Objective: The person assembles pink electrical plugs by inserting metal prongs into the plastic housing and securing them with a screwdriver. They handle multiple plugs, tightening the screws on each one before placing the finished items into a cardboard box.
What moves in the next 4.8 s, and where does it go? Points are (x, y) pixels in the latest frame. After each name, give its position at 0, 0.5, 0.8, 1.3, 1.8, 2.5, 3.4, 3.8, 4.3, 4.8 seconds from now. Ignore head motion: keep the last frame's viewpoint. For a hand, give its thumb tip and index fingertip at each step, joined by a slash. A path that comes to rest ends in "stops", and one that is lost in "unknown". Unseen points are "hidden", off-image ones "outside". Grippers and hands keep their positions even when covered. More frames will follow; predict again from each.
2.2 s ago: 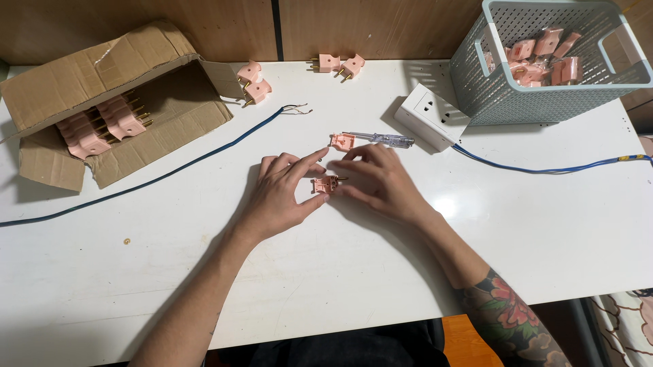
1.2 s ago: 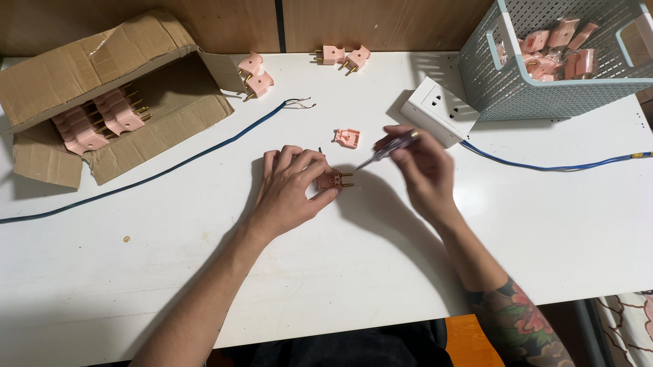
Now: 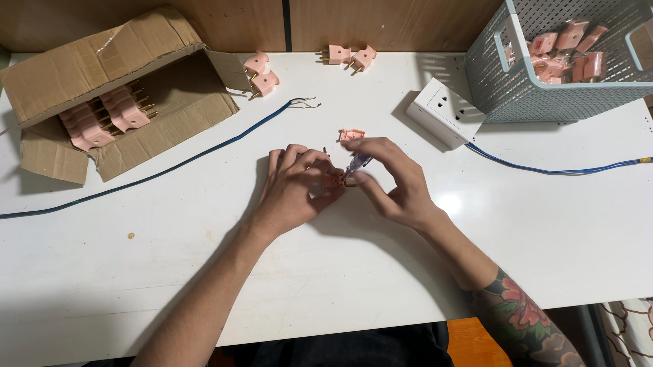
pink plug cover: (351, 135) (351, 135) (351, 135) (351, 135) (351, 135) (351, 135) (351, 135) (351, 135) (358, 139) (354, 166)
clear-handled tester screwdriver: (356, 165) (358, 165) (358, 164) (363, 163) (356, 166) (363, 162) (368, 163) (410, 126) (389, 129) (389, 147)
left hand: (343, 192)/(333, 181) (342, 191)/(331, 181) (343, 192)/(330, 182) (338, 193)/(330, 182) (334, 194)/(331, 180) (338, 194)/(333, 179) (336, 192)/(337, 176) (347, 192)/(338, 164) (354, 146)/(355, 133) (346, 154)/(349, 169)
right hand: (353, 171)/(349, 149) (360, 161)/(354, 144) (363, 162)/(354, 147) (360, 162)/(353, 144) (359, 164)/(353, 149) (358, 165)/(359, 150) (365, 165)/(358, 149) (422, 131)/(423, 122) (400, 144)/(403, 128) (358, 181)/(360, 146)

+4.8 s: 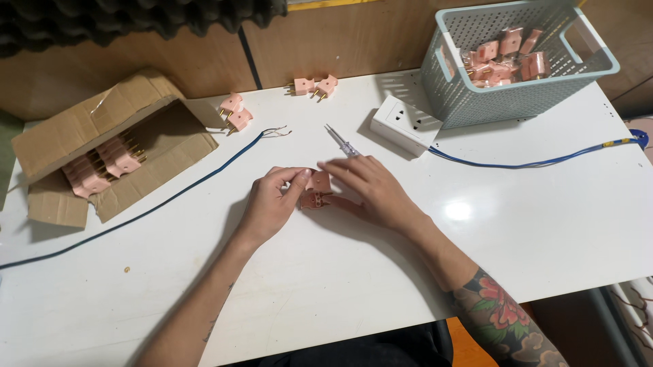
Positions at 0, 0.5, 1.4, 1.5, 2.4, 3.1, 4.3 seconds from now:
pink plug cover: (319, 181) (310, 201) hidden hidden hidden hidden hidden
left hand: (309, 172)/(317, 185) (294, 221)/(295, 178) (351, 141)/(365, 130) (359, 139)/(365, 137) (330, 143)/(338, 131) (324, 137)/(329, 127) (283, 172)/(285, 156)
right hand: (328, 195)/(321, 164) (316, 212)/(311, 191) (212, 341)/(184, 291) outside outside outside (311, 181)/(306, 174)

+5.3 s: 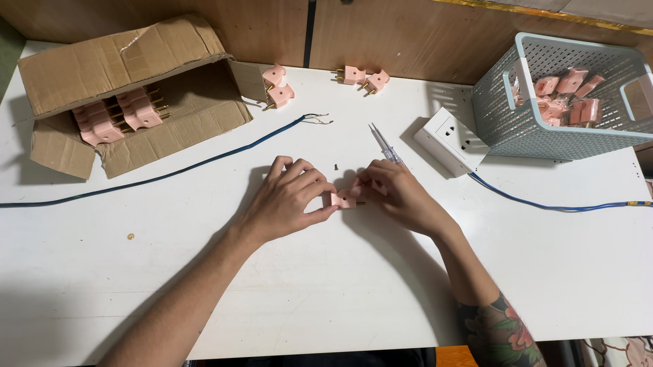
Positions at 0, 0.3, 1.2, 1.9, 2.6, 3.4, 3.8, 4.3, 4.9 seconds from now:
pink plug body with brass prongs: (342, 201) (340, 202) (342, 179) (315, 154) (333, 166) (313, 156) (306, 150) stops
clear-handled tester screwdriver: (387, 149) (387, 149) (387, 149) (387, 149) (387, 149) (394, 150) (365, 186) (367, 183) (356, 177)
left hand: (335, 203)/(330, 193) (334, 202)/(331, 195) (339, 191)/(343, 182) (307, 153)/(316, 147) (331, 171)/(335, 163) (304, 157)/(312, 155) (297, 155)/(303, 149) stops
right hand: (355, 192)/(357, 192) (348, 201)/(351, 194) (352, 172)/(346, 155) (342, 168)/(344, 164) (338, 171)/(342, 169) (393, 163)/(399, 154) (362, 183)/(365, 174) (361, 185)/(362, 175) (353, 193)/(348, 184)

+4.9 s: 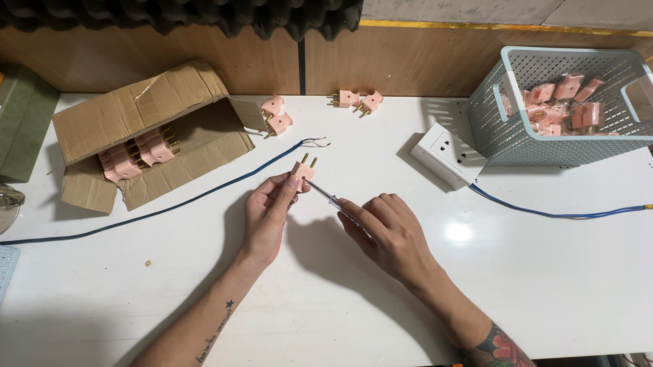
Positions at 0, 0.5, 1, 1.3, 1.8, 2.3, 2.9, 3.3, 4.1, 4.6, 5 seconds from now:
pink plug body with brass prongs: (302, 174) (303, 174) (308, 183) (309, 185) (305, 178) (308, 178) (307, 178) (307, 180) (310, 186) (320, 202) (322, 207)
clear-handled tester screwdriver: (336, 202) (344, 197) (350, 197) (352, 198) (348, 200) (345, 205) (344, 198) (347, 200) stops
left hand: (295, 180)/(299, 175) (298, 183)/(299, 180) (315, 197)/(306, 186) (311, 201)/(303, 191) (305, 191)/(301, 188) (300, 183)/(303, 184) (303, 186)/(300, 189) (304, 192)/(299, 190) (311, 203)/(301, 195) (317, 216)/(311, 212) (318, 219)/(314, 215)
right hand: (346, 212)/(340, 204) (351, 205)/(347, 192) (347, 210)/(357, 191) (350, 203)/(351, 192) (347, 209)/(352, 197) (347, 209)/(348, 205) (352, 207)/(348, 198) (350, 206)/(350, 199) (346, 213)/(351, 201) (349, 207)/(344, 203) (349, 208)/(342, 203)

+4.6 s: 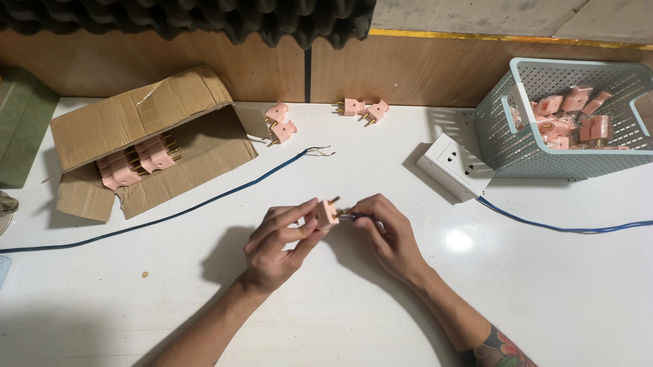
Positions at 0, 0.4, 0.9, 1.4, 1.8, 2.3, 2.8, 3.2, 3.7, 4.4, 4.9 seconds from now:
pink plug body with brass prongs: (325, 214) (328, 219) (324, 217) (329, 223) (330, 224) (328, 219) (326, 212) (327, 215) (301, 186) hidden hidden
clear-handled tester screwdriver: (349, 216) (353, 216) (353, 222) (356, 220) (356, 219) (354, 226) (366, 198) (361, 202) stops
left hand: (323, 228)/(317, 224) (324, 231)/(320, 228) (319, 229)/(317, 226) (324, 234)/(322, 233) (323, 234)/(322, 231) (320, 231)/(321, 228) (320, 223)/(310, 215) (323, 224)/(313, 212) (284, 191)/(261, 159) (268, 196)/(251, 163) (266, 202)/(248, 165)
right hand: (354, 219)/(350, 214) (355, 220)/(348, 214) (348, 232)/(351, 218) (351, 226)/(351, 218) (356, 223)/(355, 216) (355, 229)/(348, 234) (374, 202)/(369, 187) (365, 202)/(361, 178) (305, 197)/(308, 171) (201, 126)/(203, 119) (200, 118)/(201, 108)

